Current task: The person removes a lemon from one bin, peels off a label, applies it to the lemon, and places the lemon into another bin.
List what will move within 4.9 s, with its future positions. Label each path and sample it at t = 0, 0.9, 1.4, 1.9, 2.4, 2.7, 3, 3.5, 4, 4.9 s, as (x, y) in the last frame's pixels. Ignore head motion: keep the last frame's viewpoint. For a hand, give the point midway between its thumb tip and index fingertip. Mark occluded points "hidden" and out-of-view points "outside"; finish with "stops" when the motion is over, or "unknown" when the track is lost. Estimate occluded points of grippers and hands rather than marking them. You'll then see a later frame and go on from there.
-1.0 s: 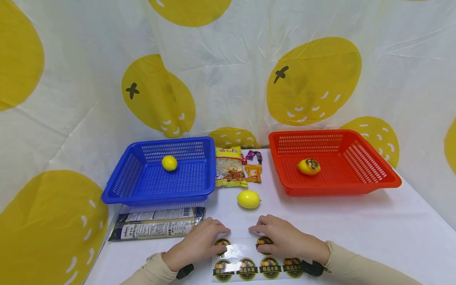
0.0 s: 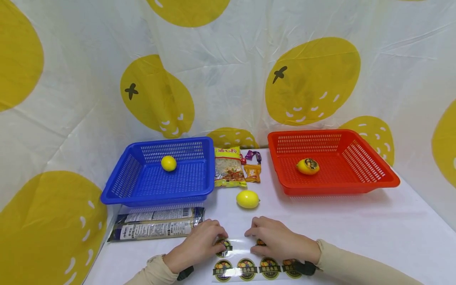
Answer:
round dark fruit label: (224, 247) (226, 248) (228, 249) (229, 249) (229, 251) (230, 253) (232, 252) (232, 232) (233, 224) (233, 223)
left hand: (231, 246) (233, 247) (233, 245) (234, 248) (235, 251) (235, 253) (235, 252) (234, 232) (234, 223) (235, 222)
right hand: (252, 247) (248, 247) (250, 245) (251, 244) (251, 245) (251, 245) (251, 245) (252, 240) (259, 205) (250, 200)

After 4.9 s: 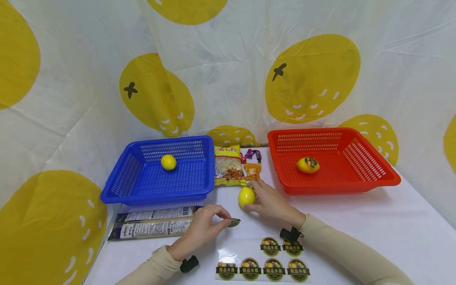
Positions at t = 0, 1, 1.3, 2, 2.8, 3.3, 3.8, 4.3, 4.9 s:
round dark fruit label: (233, 222) (244, 203) (246, 200) stops
left hand: (235, 221) (246, 200) (248, 197) (249, 193) (249, 192) (250, 193) (251, 195) stops

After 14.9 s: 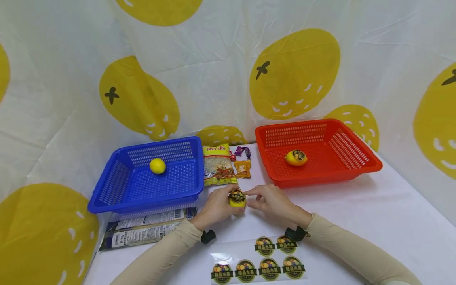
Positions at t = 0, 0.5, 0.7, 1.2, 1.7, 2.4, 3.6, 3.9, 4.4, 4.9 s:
yellow lemon: (237, 199) (239, 200) (240, 200) (241, 200) (241, 202) (244, 203) (307, 179) (322, 166) (325, 152) (317, 144)
round dark fruit label: (237, 196) (239, 197) (240, 197) (241, 196) (242, 197) (246, 197) (309, 174) (325, 162) (328, 148) (319, 140)
left hand: (247, 199) (248, 201) (249, 201) (248, 200) (248, 198) (246, 192) (269, 169) (278, 168) stops
right hand: (251, 200) (262, 199) (260, 200) (249, 205) (245, 203) (246, 204) (312, 180) (327, 168) (330, 153) (320, 144)

